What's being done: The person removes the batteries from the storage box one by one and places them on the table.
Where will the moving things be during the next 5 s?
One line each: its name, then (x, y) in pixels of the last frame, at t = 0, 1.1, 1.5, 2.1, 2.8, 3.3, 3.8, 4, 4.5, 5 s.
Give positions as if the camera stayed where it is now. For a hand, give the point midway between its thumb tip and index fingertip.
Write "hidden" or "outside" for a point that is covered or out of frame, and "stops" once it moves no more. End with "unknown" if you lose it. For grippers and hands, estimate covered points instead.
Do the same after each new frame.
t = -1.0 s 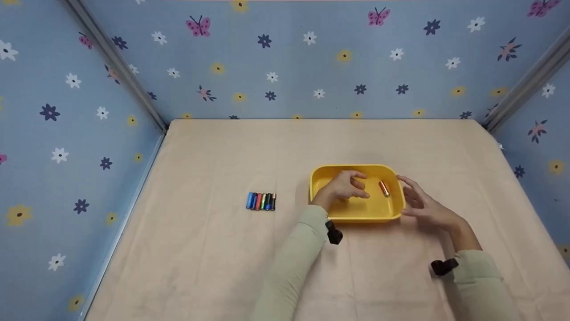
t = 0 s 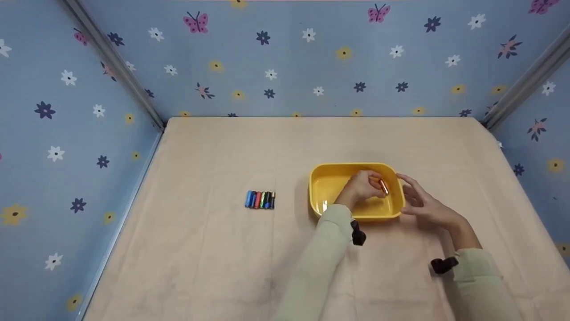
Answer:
red-orange battery: (384, 187) (384, 187) (383, 187) (381, 186) (377, 184) (376, 180) (374, 177) (373, 177) (367, 176) (355, 174)
left hand: (377, 184) (379, 187) (377, 186) (376, 188) (371, 182) (371, 179) (369, 176) (368, 176) (362, 174) (349, 172)

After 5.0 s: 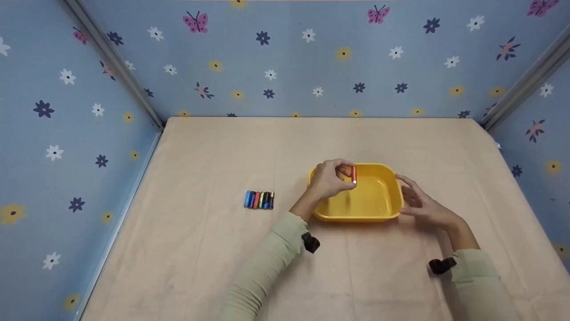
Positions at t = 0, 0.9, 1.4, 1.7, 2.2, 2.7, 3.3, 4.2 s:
red-orange battery: (354, 175) (325, 174) (301, 172) (287, 177) (266, 182) (247, 188) (243, 196) (243, 197)
left hand: (348, 172) (319, 171) (295, 169) (282, 174) (261, 179) (242, 186) (236, 192) (237, 194)

